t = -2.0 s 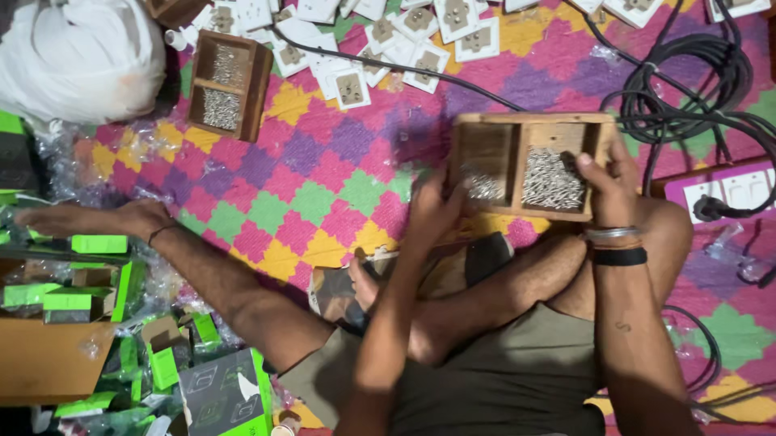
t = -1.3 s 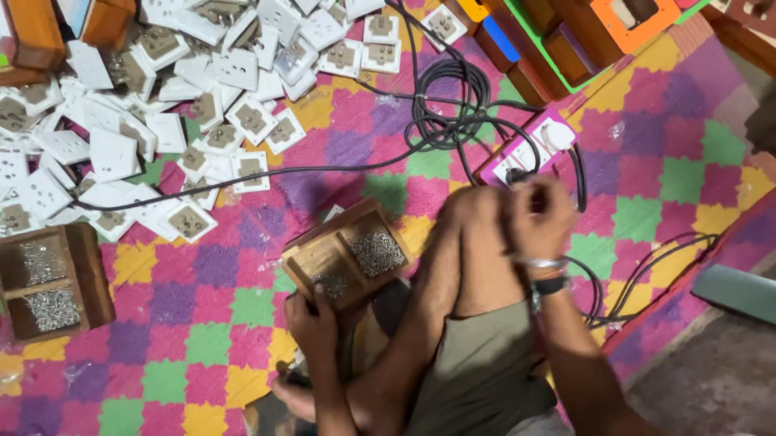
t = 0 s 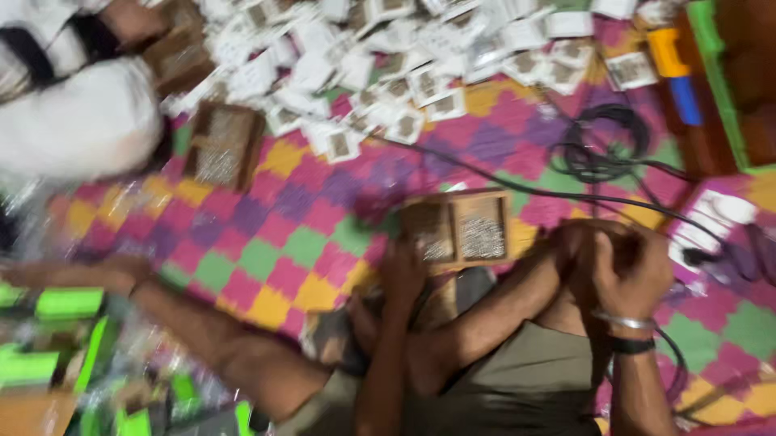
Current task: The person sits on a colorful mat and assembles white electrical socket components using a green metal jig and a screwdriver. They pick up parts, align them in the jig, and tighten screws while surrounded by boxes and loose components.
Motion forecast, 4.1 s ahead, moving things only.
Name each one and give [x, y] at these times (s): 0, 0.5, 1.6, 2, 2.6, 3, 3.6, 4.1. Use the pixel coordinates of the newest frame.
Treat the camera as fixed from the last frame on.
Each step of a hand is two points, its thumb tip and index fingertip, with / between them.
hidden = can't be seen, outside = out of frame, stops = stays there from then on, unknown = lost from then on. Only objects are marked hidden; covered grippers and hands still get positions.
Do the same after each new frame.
light wooden two-compartment screw tray: [456, 230] [462, 238] [445, 237] [443, 220] stops
dark green four-slot plate: hidden hidden outside outside [601, 141] [396, 324] [299, 235] [382, 235]
long wooden switchboard box: hidden hidden outside [764, 50] [610, 194] [481, 313] [332, 229] [321, 237]
left hand: [422, 250]/[410, 250] [7, 268]/outside [73, 185]/[57, 197] [170, 145]/[127, 156] [412, 264]/[357, 204] [392, 375]/[379, 285] [353, 240]/[296, 207] [310, 269]/[319, 237]
right hand: [599, 235]/[633, 228] [500, 207]/[516, 202] [503, 186]/[506, 186] [721, 99]/outside [623, 143]/[623, 119] [483, 263]/[451, 237] [439, 222]/[437, 195] [455, 181]/[445, 178]

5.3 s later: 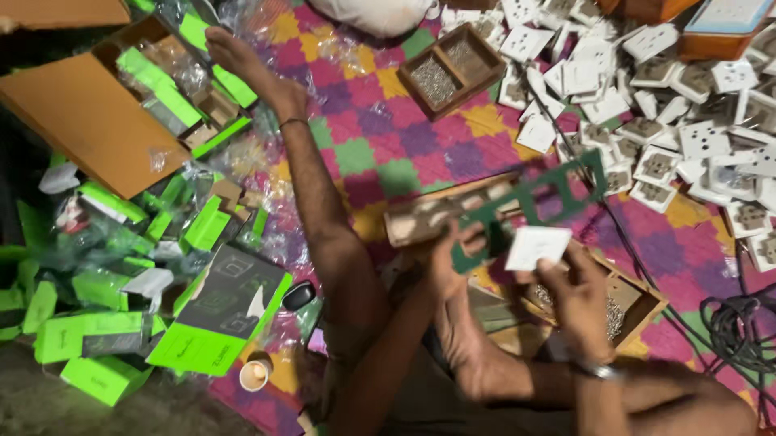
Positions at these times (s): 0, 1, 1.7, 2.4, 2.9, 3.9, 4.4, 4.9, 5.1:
dark green four-slot plate: [529, 211] [562, 271] [533, 289] [551, 270] [557, 268] [564, 269] [558, 265] [564, 269] [566, 270]
white square socket: [537, 249] [503, 289] [508, 294] [503, 287] [508, 288] [507, 293] [507, 288] [511, 289] [513, 291]
left hand: [449, 229]/[478, 217] [491, 283]/[505, 282] [489, 279]/[505, 280] [499, 276]/[511, 267] [505, 276]/[515, 263] [496, 274]/[510, 268] [497, 278]/[510, 265] [504, 277]/[517, 263] [505, 278]/[519, 266]
right hand: [540, 264]/[543, 238] [583, 320]/[588, 320] [584, 326]/[581, 317] [510, 350]/[512, 344] [535, 313]/[538, 314] [566, 310]/[572, 317] [605, 327]/[609, 323] [609, 329]/[617, 325] [547, 324]/[544, 316]

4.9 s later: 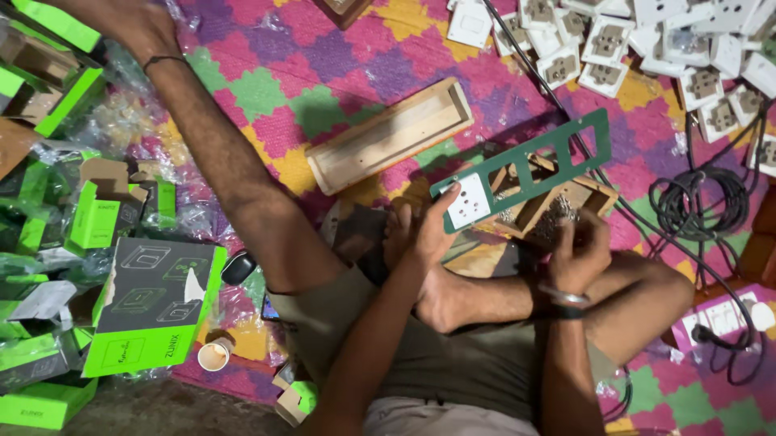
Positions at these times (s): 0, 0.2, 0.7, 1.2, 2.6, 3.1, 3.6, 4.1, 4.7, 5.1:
dark green four-slot plate: [521, 172] [524, 172] [531, 172] [523, 166] [545, 183] [528, 158] [536, 167] [532, 171] [532, 163] [596, 149]
white square socket: [466, 200] [468, 201] [473, 201] [469, 200] [480, 206] [464, 190] [475, 194] [469, 196] [476, 194] [501, 199]
left hand: [456, 189]/[468, 168] [457, 189]/[471, 171] [462, 191]/[473, 179] [449, 184]/[468, 168] [470, 193]/[487, 176] [437, 175]/[462, 159] [450, 181]/[476, 168] [447, 179]/[477, 166] [439, 178]/[475, 164] [466, 194]/[471, 181]
right hand: [567, 220]/[575, 214] [506, 229]/[501, 220] [468, 230]/[466, 226] [549, 213]/[553, 216] [499, 189]/[509, 190] [543, 225]/[552, 220] [533, 219]/[531, 211] [463, 198]/[462, 193] [530, 196]/[527, 207] [577, 184]/[566, 193]

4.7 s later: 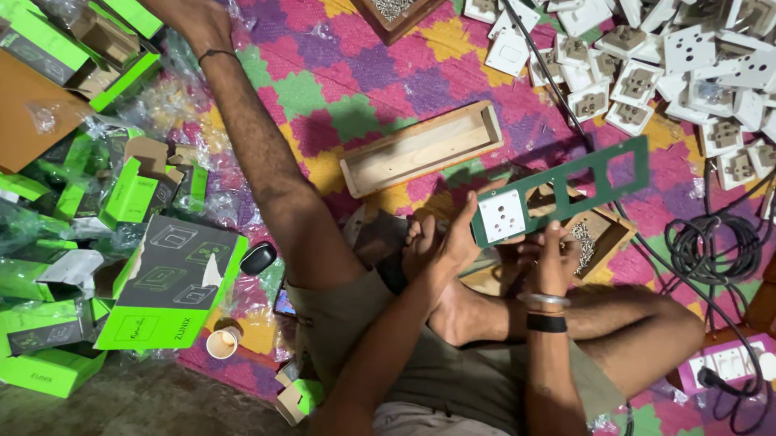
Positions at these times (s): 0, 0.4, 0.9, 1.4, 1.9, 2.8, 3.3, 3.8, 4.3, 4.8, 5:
dark green four-slot plate: [560, 191] [626, 185] [625, 188] [638, 180] [508, 130] [523, 145] [516, 151] [509, 149] [520, 155] [524, 159] [544, 168]
white square socket: [502, 216] [526, 223] [517, 223] [553, 246] [476, 195] [484, 204] [482, 207] [476, 203] [485, 208] [490, 212] [499, 223]
left hand: [468, 196]/[504, 187] [493, 215]/[498, 203] [494, 214]/[489, 195] [523, 255]/[567, 223] [480, 218]/[481, 187] [486, 226]/[487, 202] [482, 227]/[482, 203] [474, 223]/[473, 204] [485, 229]/[487, 203] [489, 232]/[493, 209] [493, 243]/[493, 210]
right hand: [555, 224]/[551, 235] [604, 216]/[592, 224] [588, 221]/[583, 223] [611, 186]/[604, 205] [526, 234]/[535, 232] [522, 208]/[519, 206] [512, 201]/[512, 201] [506, 226]/[514, 204] [520, 233]/[527, 226] [528, 221]/[533, 220] [528, 213]/[529, 205]

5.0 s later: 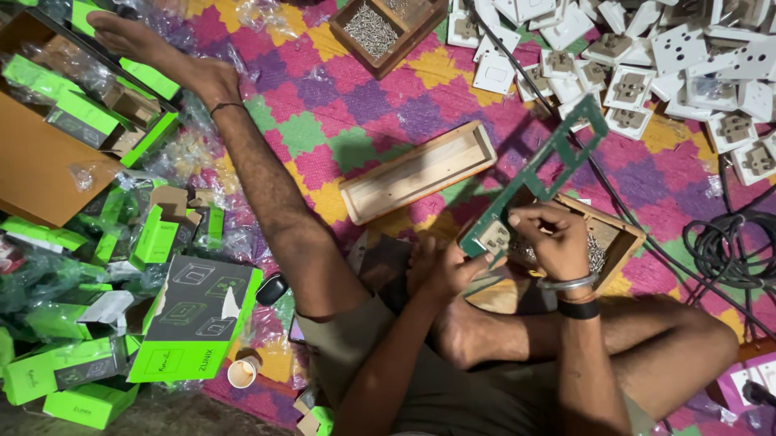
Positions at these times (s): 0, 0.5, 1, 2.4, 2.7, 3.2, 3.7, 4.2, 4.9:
dark green four-slot plate: [533, 179] [540, 185] [517, 168] [544, 187] [544, 190] [556, 172] [556, 190] [497, 165] [519, 163]
white square socket: [495, 236] [500, 242] [484, 226] [501, 242] [503, 241] [505, 222] [507, 242] [470, 219] [482, 221]
left hand: [490, 256]/[488, 224] [494, 260]/[491, 221] [481, 244]/[481, 221] [495, 263]/[493, 225] [498, 268]/[495, 229] [507, 268]/[521, 236] [511, 261]/[509, 219] [470, 238]/[468, 213] [479, 241]/[460, 217]
right hand: [516, 223]/[516, 216] [513, 221]/[509, 222] [526, 245]/[530, 237] [510, 223]/[510, 223] [514, 224]/[518, 221] [536, 191]/[542, 198] [528, 219]/[542, 220] [515, 243]/[524, 240] [521, 246]/[524, 240]

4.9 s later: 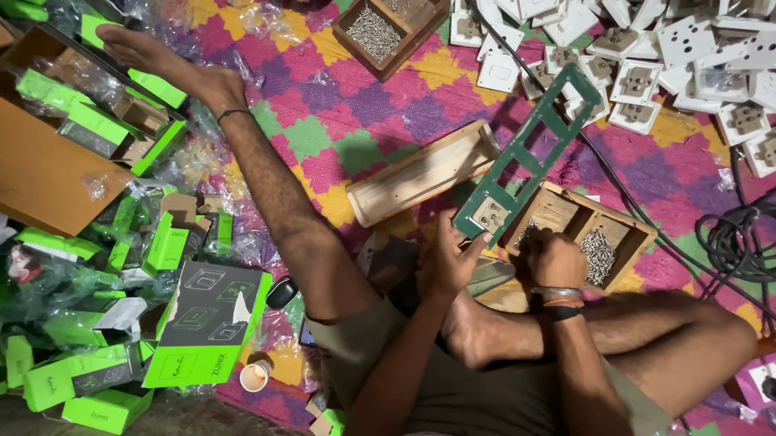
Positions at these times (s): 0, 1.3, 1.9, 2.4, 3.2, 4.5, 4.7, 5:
dark green four-slot plate: [527, 154] [525, 149] [520, 148] [504, 146] [498, 146] [523, 169] stops
white square socket: [490, 216] [492, 213] [493, 213] [483, 205] [476, 202] hidden hidden hidden
left hand: [488, 235]/[467, 212] [484, 234]/[465, 219] [487, 236]/[467, 219] [479, 233]/[456, 218] [473, 224]/[455, 214] [489, 240]/[478, 224] stops
right hand: [532, 239]/[534, 233] [506, 234]/[503, 235] [505, 233]/[506, 233] [494, 252]/[498, 240] [526, 238]/[532, 232] [486, 226]/[488, 217] stops

